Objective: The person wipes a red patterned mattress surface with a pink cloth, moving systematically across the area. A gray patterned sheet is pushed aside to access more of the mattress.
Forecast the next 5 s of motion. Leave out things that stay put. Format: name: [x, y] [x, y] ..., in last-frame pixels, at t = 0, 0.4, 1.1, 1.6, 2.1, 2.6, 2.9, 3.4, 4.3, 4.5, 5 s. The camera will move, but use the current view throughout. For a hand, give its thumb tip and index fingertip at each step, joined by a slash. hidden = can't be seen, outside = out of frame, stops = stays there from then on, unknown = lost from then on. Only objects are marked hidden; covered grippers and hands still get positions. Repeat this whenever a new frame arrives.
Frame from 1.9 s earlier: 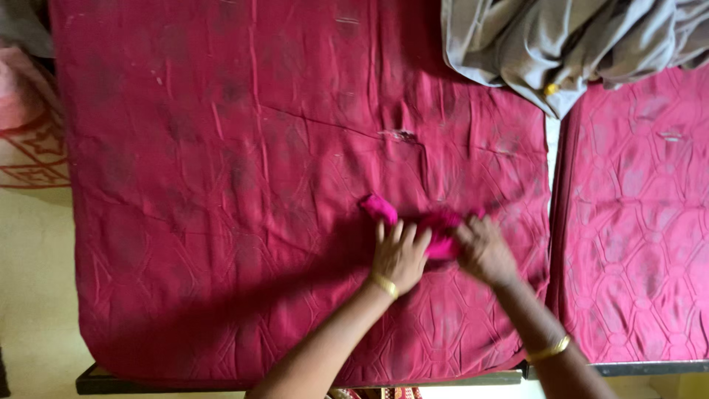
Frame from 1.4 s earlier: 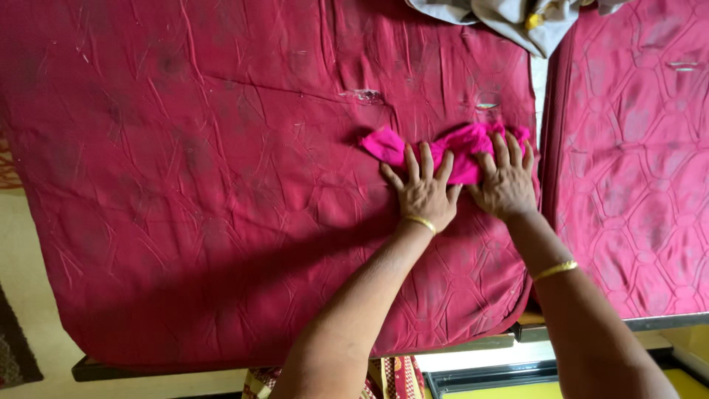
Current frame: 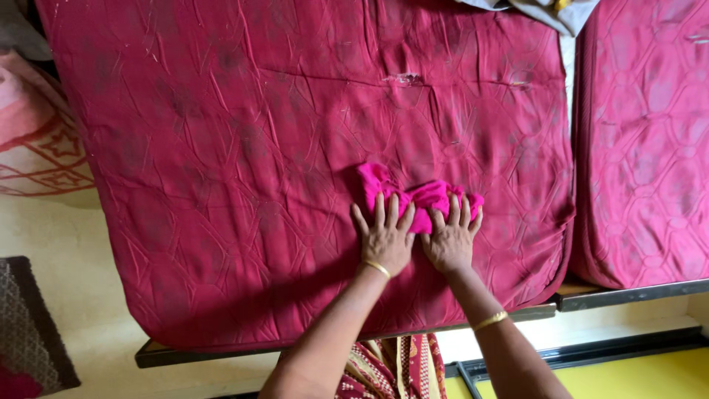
pink wiping cloth: [421, 203] [417, 224] [411, 221] [466, 237] [497, 256] [458, 289] [415, 297] [397, 231] [344, 315] [327, 297] [298, 250]
left hand: [412, 233]/[410, 201] [408, 258]/[406, 228] [408, 255]/[403, 225] [482, 266]/[464, 239] [499, 289]/[501, 261] [442, 315]/[452, 288] [389, 324]/[400, 298] [380, 243]/[388, 213] [326, 332]/[337, 303] [306, 309]/[315, 287] [292, 271]/[287, 237]
right hand: [422, 231]/[434, 206] [416, 247]/[426, 229] [412, 247]/[422, 228] [482, 262]/[485, 235] [504, 278]/[522, 259] [452, 306]/[471, 292] [404, 323]/[422, 305] [405, 246]/[402, 219] [347, 336]/[343, 311] [346, 306]/[329, 289] [301, 271]/[301, 244]

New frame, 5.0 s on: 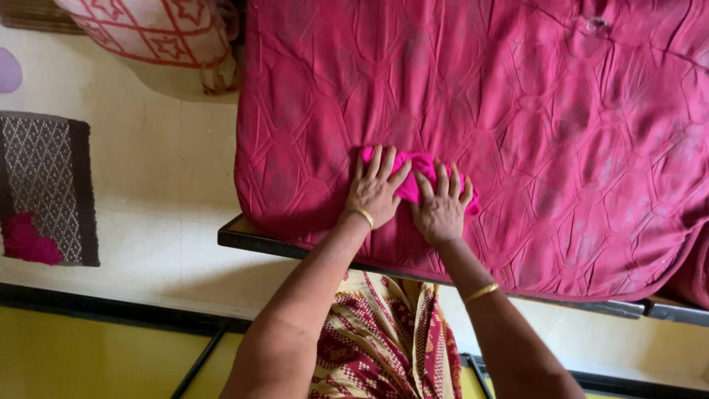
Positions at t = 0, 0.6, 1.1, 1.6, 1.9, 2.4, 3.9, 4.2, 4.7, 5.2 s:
pink wiping cloth: [414, 176] [389, 224] [377, 139] [347, 161] [335, 187] [320, 207] [285, 219] [323, 242] [385, 265] [318, 179]
left hand: [400, 196]/[410, 159] [374, 249]/[380, 212] [354, 157]/[368, 125] [336, 176]/[338, 139] [323, 204]/[324, 170] [299, 215]/[306, 192] [276, 234]/[254, 214] [311, 261]/[296, 240] [367, 275]/[362, 258] [305, 192]/[294, 161]
right hand: [409, 199]/[419, 172] [383, 251]/[390, 221] [397, 166]/[386, 134] [346, 182]/[359, 151] [332, 210]/[348, 182] [347, 218]/[322, 193] [294, 241]/[283, 216] [334, 266]/[320, 243] [396, 281]/[387, 263] [340, 200]/[326, 169]

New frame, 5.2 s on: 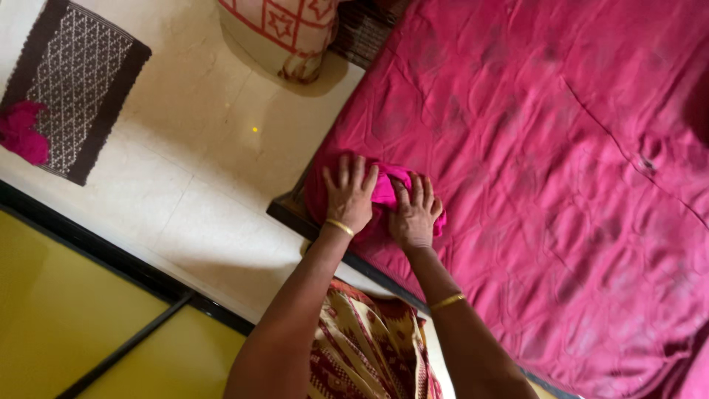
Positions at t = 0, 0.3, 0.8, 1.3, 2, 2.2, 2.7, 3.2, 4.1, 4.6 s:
pink wiping cloth: [387, 188] [389, 185] [390, 190] [390, 194] [400, 109] [406, 66] [411, 65] [428, 4] [435, 8] [440, 4]
left hand: [369, 195]/[375, 164] [378, 198]/[378, 159] [378, 202]/[380, 164] [377, 206]/[379, 167] [380, 115]/[385, 83] [392, 74]/[386, 35] [416, 76]/[405, 43] outside [439, 16]/outside [440, 27]/outside
right hand: [396, 214]/[398, 183] [380, 205]/[395, 181] [379, 211]/[395, 185] [378, 216]/[392, 189] [397, 135]/[407, 102] [399, 87]/[409, 53] [477, 49]/[484, 36] [444, 26]/[473, 11] [442, 33]/[471, 21] [441, 29]/[472, 12]

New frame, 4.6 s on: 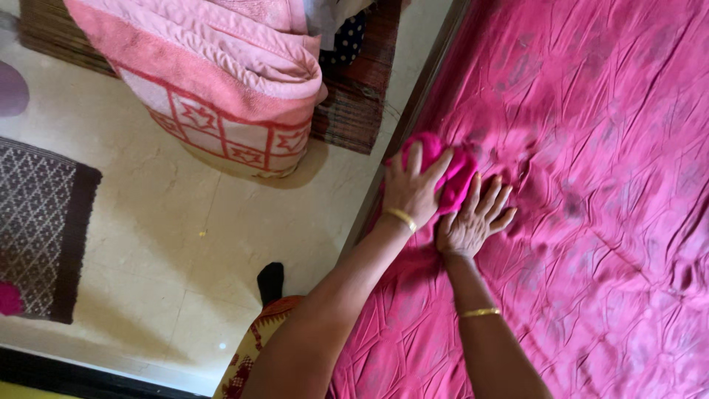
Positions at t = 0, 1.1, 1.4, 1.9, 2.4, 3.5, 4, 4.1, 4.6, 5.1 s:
pink wiping cloth: [441, 172] [391, 278] [406, 249] [379, 298] [379, 300] [348, 379] [348, 397] [348, 384] [382, 293] [393, 275]
left hand: [444, 194]/[448, 150] [386, 284]/[383, 254] [408, 246]/[399, 218] [379, 305]/[367, 272] [379, 302]/[363, 269] [357, 390]/[333, 347] [351, 395]/[327, 368] [353, 379]/[329, 355] [383, 288]/[370, 257] [389, 282]/[399, 248]
right hand: [446, 200]/[478, 174] [426, 235]/[449, 212] [418, 233]/[451, 213] [426, 234]/[452, 212] [423, 236]/[450, 212] [423, 237]/[449, 214] [391, 298]/[411, 273] [391, 297]/[411, 273] [401, 292]/[422, 271] [394, 296]/[420, 274]

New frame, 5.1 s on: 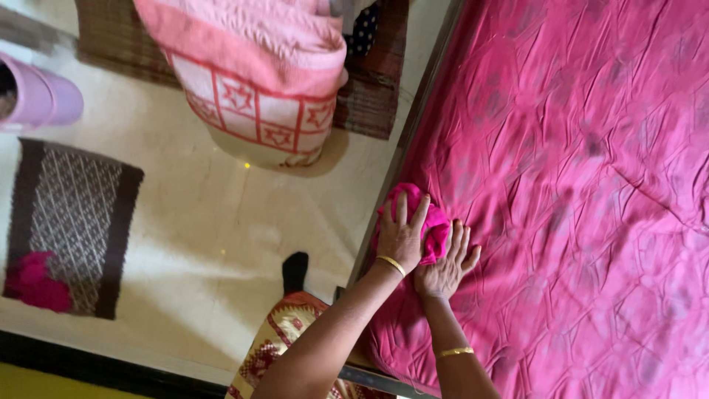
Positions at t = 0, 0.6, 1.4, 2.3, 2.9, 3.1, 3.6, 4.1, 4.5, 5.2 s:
pink wiping cloth: [421, 224] [463, 132] [463, 108] [476, 101] [509, 18] [501, 23] [535, 70] [582, 74] [598, 58] [597, 180]
left hand: [417, 232]/[425, 196] [468, 126]/[458, 88] [474, 96]/[462, 60] [482, 94]/[472, 57] [518, 10]/outside [511, 25]/outside [552, 87]/[567, 60] [604, 78]/[595, 44] [587, 18]/[581, 12] [584, 78]/[602, 39]
right hand: [423, 244]/[447, 221] [426, 243]/[445, 221] [423, 244]/[441, 221] [517, 113]/[545, 105] [509, 119]/[535, 113] [508, 121]/[534, 113] [498, 130]/[517, 123] [496, 129]/[514, 125] [603, 87]/[612, 107] [588, 156]/[622, 184]

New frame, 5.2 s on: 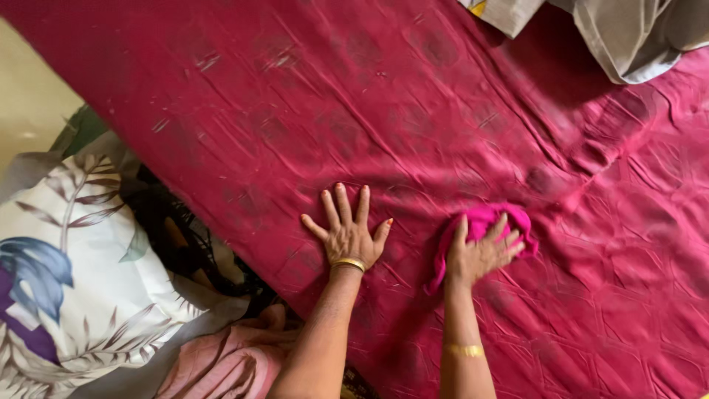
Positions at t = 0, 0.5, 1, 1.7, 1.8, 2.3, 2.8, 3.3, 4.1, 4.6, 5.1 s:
pink wiping cloth: [487, 234] [456, 157] [598, 185] [477, 111] [535, 110] [483, 111] [416, 76] [390, 35] [445, 110] [372, 91] [370, 93]
gray patterned sheet: [615, 28] [615, 28] [615, 28] [615, 28] [615, 28] outside outside outside stops
left hand: [388, 218]/[363, 184] [387, 220]/[363, 184] [399, 166]/[364, 131] [396, 165]/[364, 132] [395, 165]/[363, 132] [396, 165]/[364, 133] [397, 167]/[365, 136] [397, 166]/[368, 136] [396, 174]/[367, 133] [373, 181]/[341, 143] [299, 192]/[261, 165]
right hand: [461, 220]/[507, 213] [424, 174]/[443, 138] [583, 166]/[626, 159] [473, 139]/[488, 100] [536, 119]/[551, 100] [503, 44]/[540, 13] [427, 82]/[432, 47] [387, 7]/outside [432, 108]/[476, 81] [363, 99]/[377, 61] [361, 94]/[378, 59]

